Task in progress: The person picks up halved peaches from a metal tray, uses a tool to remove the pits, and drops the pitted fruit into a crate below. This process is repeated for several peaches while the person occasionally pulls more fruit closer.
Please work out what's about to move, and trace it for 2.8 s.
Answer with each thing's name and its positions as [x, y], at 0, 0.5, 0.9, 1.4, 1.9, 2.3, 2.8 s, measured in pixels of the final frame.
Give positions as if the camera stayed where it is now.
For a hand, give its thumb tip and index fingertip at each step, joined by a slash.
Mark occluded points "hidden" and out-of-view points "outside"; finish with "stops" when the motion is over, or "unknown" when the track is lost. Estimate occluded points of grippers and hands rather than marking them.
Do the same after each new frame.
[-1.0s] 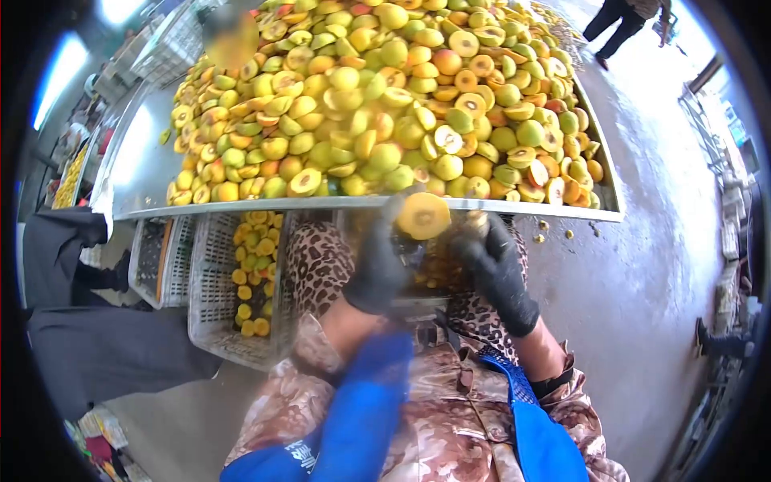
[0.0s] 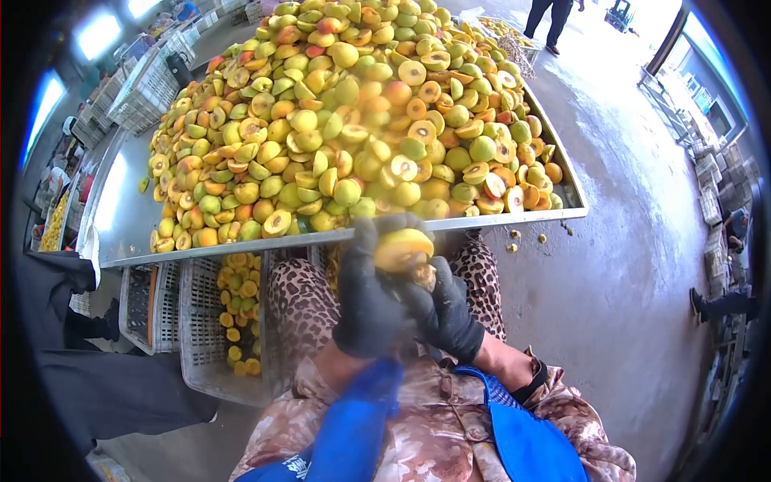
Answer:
yellow peach half: [404, 249] [419, 256] [452, 285] [467, 310] [415, 291] hidden hidden
small metal pitting tool: [423, 276] [423, 279] [411, 289] hidden hidden hidden [473, 281]
left hand: [356, 225]/[405, 227] [390, 245]/[408, 246] [448, 256]/[452, 274] [451, 286]/[460, 293] [393, 256]/[406, 268] [261, 199]/[249, 187] [508, 160]/[514, 153]
right hand: [400, 289]/[414, 273] [404, 292]/[402, 265] [408, 291]/[394, 300] [422, 328]/[407, 319] [381, 315]/[370, 279] [388, 277]/[386, 272] [463, 290]/[469, 276]

